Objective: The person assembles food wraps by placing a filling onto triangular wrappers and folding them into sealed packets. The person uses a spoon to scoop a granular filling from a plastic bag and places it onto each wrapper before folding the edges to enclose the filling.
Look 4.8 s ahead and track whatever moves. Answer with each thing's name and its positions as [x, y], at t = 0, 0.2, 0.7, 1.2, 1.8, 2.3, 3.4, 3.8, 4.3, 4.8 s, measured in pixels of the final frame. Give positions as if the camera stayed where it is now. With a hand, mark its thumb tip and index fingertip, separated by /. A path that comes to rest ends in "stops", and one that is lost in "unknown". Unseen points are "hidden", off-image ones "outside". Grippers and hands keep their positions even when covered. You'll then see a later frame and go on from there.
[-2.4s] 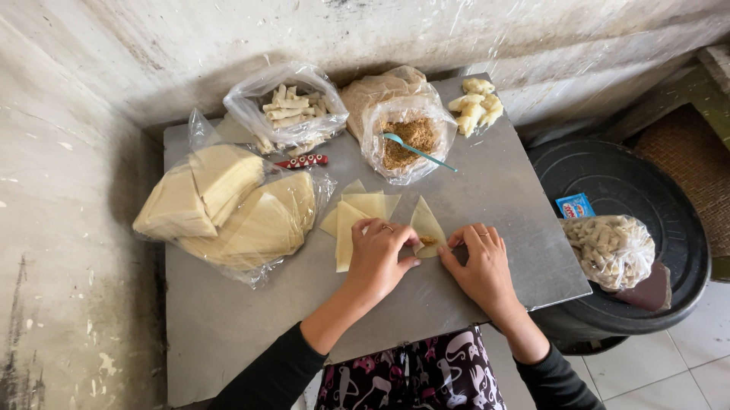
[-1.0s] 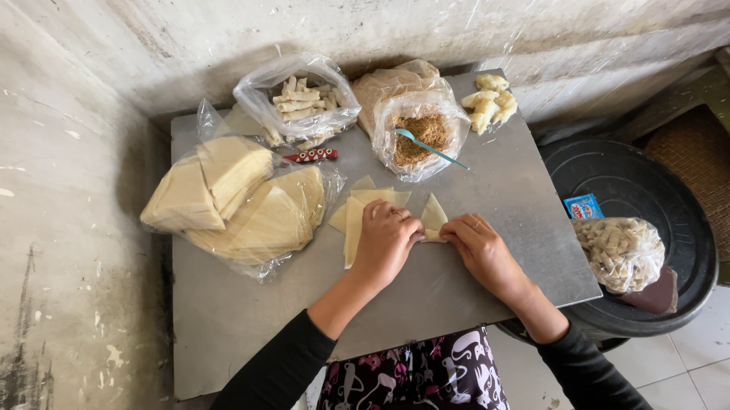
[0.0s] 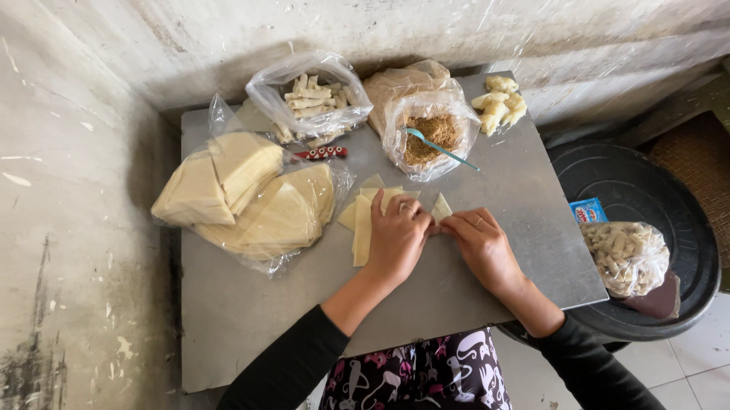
triangular wrapper with filling: [440, 214] [441, 223] [440, 207] [395, 125] hidden hidden hidden hidden hidden hidden
thin triangular wrapper: hidden hidden hidden hidden hidden hidden [376, 229] [366, 228] [391, 208] [487, 184]
left hand: [429, 230]/[426, 226] [433, 232]/[427, 228] [413, 202]/[408, 190] [383, 182]/[374, 168] [340, 163]/[339, 152] [350, 166]/[343, 153] [369, 197]/[367, 192] [370, 184]/[366, 176] [393, 232]/[382, 170] [391, 232]/[383, 174]
right hand: [449, 232]/[445, 224] [448, 235]/[446, 228] [472, 222]/[451, 189] [405, 138]/[413, 120] [376, 266]/[370, 249] [370, 267]/[363, 249] [390, 225]/[388, 210] [373, 263]/[369, 255] [415, 191]/[414, 189] [499, 167]/[503, 165]

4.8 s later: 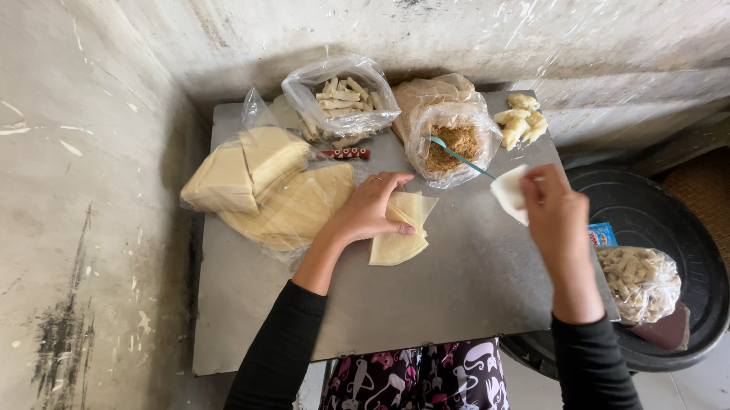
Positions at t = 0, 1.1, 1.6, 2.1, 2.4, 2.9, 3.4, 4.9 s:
thin triangular wrapper: [512, 192] [462, 211] [454, 213] [449, 210] [497, 204] stops
thin triangular wrapper: hidden hidden hidden hidden [393, 230] [389, 229] [426, 210] [467, 230]
left hand: [412, 234]/[408, 178] [410, 210]/[402, 196] [417, 206]/[406, 196] [418, 200]/[415, 169] [409, 183]/[412, 168] [388, 170]/[396, 165] [401, 175]/[400, 173] [379, 173]/[376, 164]
right hand: [525, 178]/[528, 177] [485, 206]/[491, 200] [464, 204]/[455, 196] [457, 196]/[443, 170] [410, 256]/[405, 245] [400, 248]/[396, 240] [440, 208]/[432, 194] [479, 254]/[467, 223]

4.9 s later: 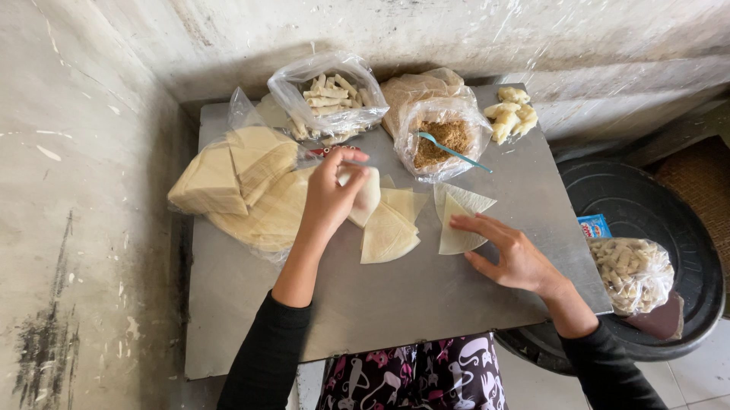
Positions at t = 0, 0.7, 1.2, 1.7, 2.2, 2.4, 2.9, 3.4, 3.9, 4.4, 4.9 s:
thin wrapper piece: hidden [411, 188] [430, 202] [427, 190] [421, 194] [420, 195] [416, 195] [415, 204] [458, 219] stops
torn wrapper scrap: hidden hidden hidden hidden hidden hidden hidden [394, 187] [374, 156] stops
left hand: [370, 171]/[367, 162] [379, 200]/[387, 171] [413, 198]/[424, 189] [410, 197]/[411, 194] [415, 196]/[408, 191] [411, 193]/[402, 193] [406, 188]/[399, 187] [390, 180]/[385, 183] [438, 205]/[426, 176] [450, 245]/[452, 231] [449, 249]/[439, 239]
right hand: [472, 252]/[459, 221] [429, 181]/[436, 170] [451, 178]/[448, 153] [431, 195]/[435, 154] [417, 203]/[421, 163] [415, 205]/[418, 167] [411, 206]/[419, 163] [412, 222]/[407, 178] [468, 222]/[459, 193] [471, 242]/[477, 209] [470, 247]/[473, 229]

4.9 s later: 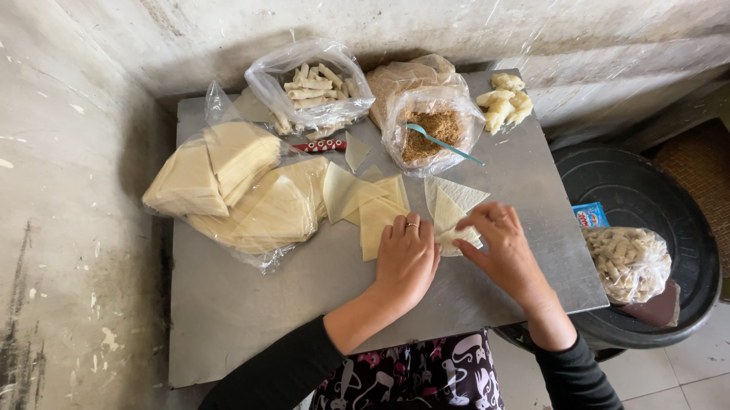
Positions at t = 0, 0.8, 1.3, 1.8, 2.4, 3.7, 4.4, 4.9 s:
left hand: [436, 246]/[426, 236] [438, 246]/[432, 227] [434, 244]/[427, 223] [433, 244]/[426, 222] [438, 244]/[427, 225] [433, 244]/[427, 224] [433, 244]/[431, 211] [429, 246]/[431, 212]
right hand: [458, 243]/[461, 225] [500, 173]/[497, 165] [520, 147]/[501, 123] [517, 153]/[492, 131] [520, 166]/[502, 159] [481, 193]/[436, 185] [486, 203]/[440, 181] [486, 213]/[447, 200]

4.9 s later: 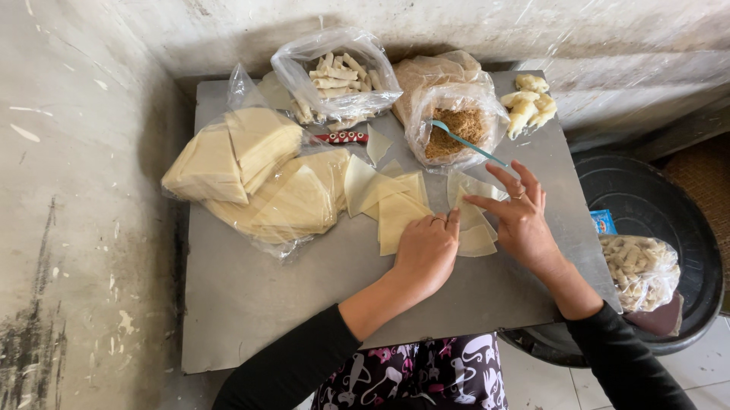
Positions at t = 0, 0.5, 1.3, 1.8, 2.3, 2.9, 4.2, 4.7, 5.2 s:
teal plastic spoon: [464, 141] [464, 141] [466, 136] [469, 135] [496, 172] [511, 241] [474, 137] stops
thin triangular wrapper: [477, 246] [477, 246] [477, 246] [477, 246] [477, 246] [477, 246] [477, 246] [488, 226] [488, 220]
left hand: [449, 243]/[454, 209] [453, 241]/[454, 209] [457, 242]/[460, 212] [458, 243]/[459, 209] [456, 242]/[457, 215] [459, 245]/[458, 216] [457, 248]/[457, 216] [459, 250]/[462, 218] [462, 254]/[463, 239]
right hand: [508, 213]/[470, 198] [510, 221]/[476, 213] [494, 153]/[493, 144] [498, 152]/[494, 146] [535, 191]/[528, 184] [541, 261]/[539, 248] [524, 254]/[491, 222] [495, 242]/[505, 236] [499, 243]/[511, 217]

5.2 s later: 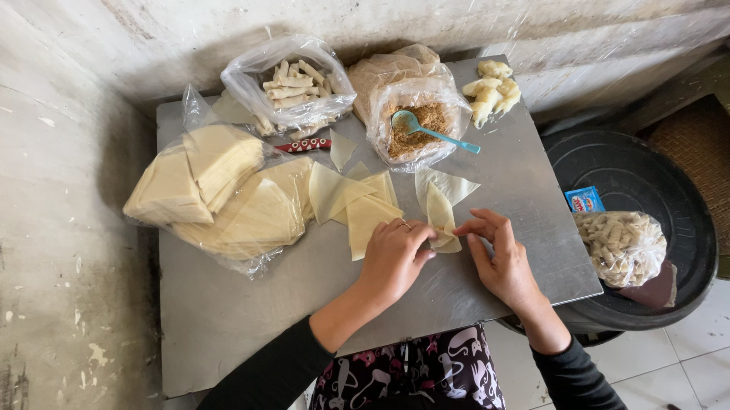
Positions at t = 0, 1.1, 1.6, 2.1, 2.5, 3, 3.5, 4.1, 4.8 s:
thin triangular wrapper: [441, 220] [439, 212] [439, 212] [435, 212] [430, 215] [426, 187] [426, 176] [292, 53] hidden
left hand: [434, 252]/[431, 237] [430, 240]/[429, 236] [435, 224]/[427, 219] [433, 221]/[426, 222] [427, 213]/[419, 208] [432, 228]/[426, 208] [432, 230]/[427, 210] [432, 234]/[425, 208] [386, 189]/[382, 181]
right hand: [469, 237]/[478, 211] [455, 239]/[453, 228] [449, 223]/[454, 214] [448, 221]/[448, 211] [466, 230]/[445, 209] [457, 190]/[436, 165] [451, 181]/[437, 160] [341, 72]/[334, 56] [446, 154]/[444, 143]

